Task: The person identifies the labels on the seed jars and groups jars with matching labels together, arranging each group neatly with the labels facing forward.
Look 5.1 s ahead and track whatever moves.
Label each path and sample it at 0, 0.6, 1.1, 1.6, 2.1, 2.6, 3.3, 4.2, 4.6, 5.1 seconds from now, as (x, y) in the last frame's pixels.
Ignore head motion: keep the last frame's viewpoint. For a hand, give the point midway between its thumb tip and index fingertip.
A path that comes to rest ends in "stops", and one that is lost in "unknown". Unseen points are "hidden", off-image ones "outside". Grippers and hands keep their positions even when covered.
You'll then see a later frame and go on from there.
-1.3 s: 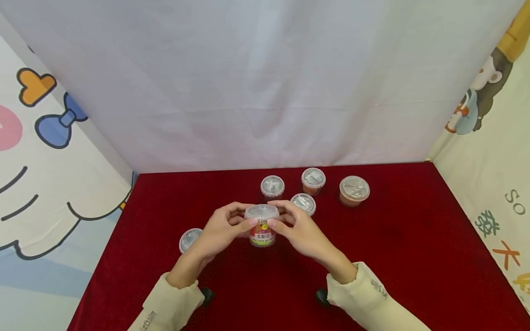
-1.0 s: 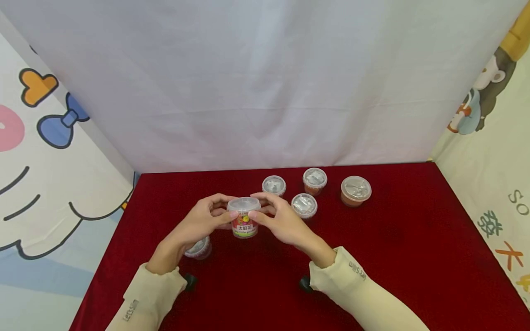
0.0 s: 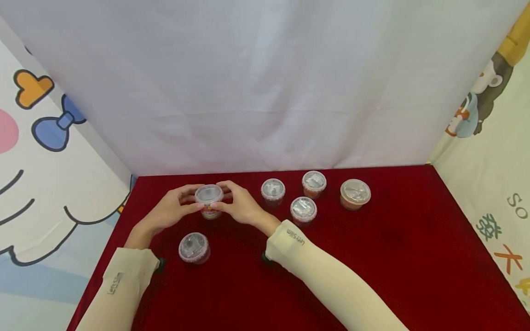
left hand: (206, 194) (200, 195) (199, 197) (199, 199) (195, 195) (208, 191) (239, 199) (270, 214) (280, 215) (285, 214)
right hand: (214, 193) (208, 195) (207, 196) (206, 198) (211, 194) (225, 187) (245, 185) (281, 194) (294, 199) (305, 203)

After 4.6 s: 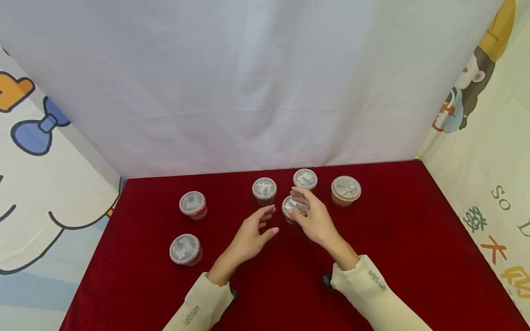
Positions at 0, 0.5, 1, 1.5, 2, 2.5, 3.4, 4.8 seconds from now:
seed jar with red label: (291, 209) (291, 209) (291, 209) (295, 209) (296, 214) (291, 223) (289, 227) (287, 230)
left hand: (272, 214) (277, 212) (279, 211) (282, 213) (281, 211) (280, 212) (278, 215) (276, 216)
right hand: (286, 197) (296, 201) (297, 205) (294, 205) (294, 206) (291, 212) (286, 213) (285, 217)

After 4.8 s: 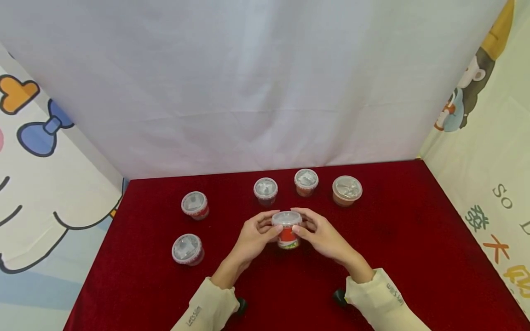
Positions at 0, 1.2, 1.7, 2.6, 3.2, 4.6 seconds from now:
seed jar with red label: (287, 229) (288, 231) (287, 228) (286, 227) (285, 229) (249, 218)
left hand: (277, 216) (278, 218) (278, 216) (277, 215) (276, 216) (240, 207)
right hand: (287, 216) (285, 215) (286, 214) (286, 212) (283, 213) (249, 204)

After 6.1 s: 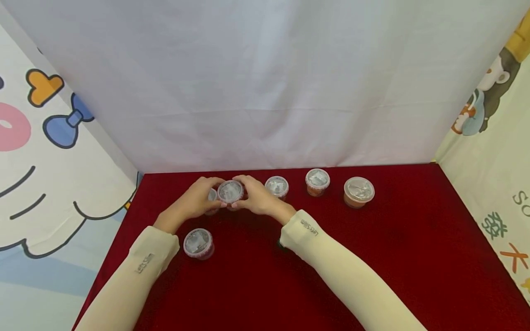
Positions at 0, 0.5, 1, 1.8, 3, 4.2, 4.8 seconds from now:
left hand: (225, 192) (226, 195) (226, 197) (237, 189) (263, 197) (267, 187) (271, 188)
right hand: (232, 189) (232, 193) (232, 195) (242, 188) (280, 193) (282, 189) (280, 188)

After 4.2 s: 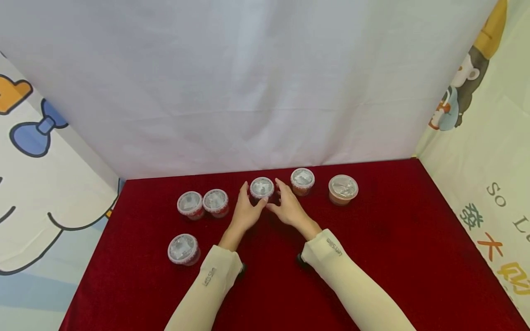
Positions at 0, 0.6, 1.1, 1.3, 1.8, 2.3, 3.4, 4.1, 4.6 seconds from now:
seed jar with purple label: (262, 190) (263, 192) (269, 198) (271, 204) (272, 210) stops
left hand: (253, 189) (257, 189) (260, 195) (262, 198) (265, 202) stops
right hand: (268, 190) (266, 189) (269, 194) (271, 198) (271, 203) (272, 203) (273, 200) stops

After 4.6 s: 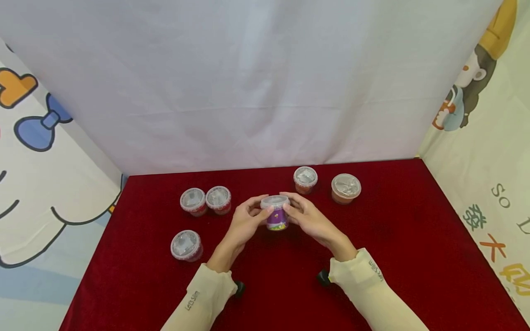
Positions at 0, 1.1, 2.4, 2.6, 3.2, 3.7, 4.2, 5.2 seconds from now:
seed jar with purple label: (276, 211) (281, 215) (283, 219) (283, 219) (284, 218) (284, 220) (280, 223) (247, 231)
left hand: (268, 200) (273, 203) (276, 206) (275, 206) (273, 206) (274, 208) (273, 210) (242, 222)
right hand: (277, 197) (280, 201) (283, 204) (282, 204) (284, 203) (284, 205) (281, 208) (248, 219)

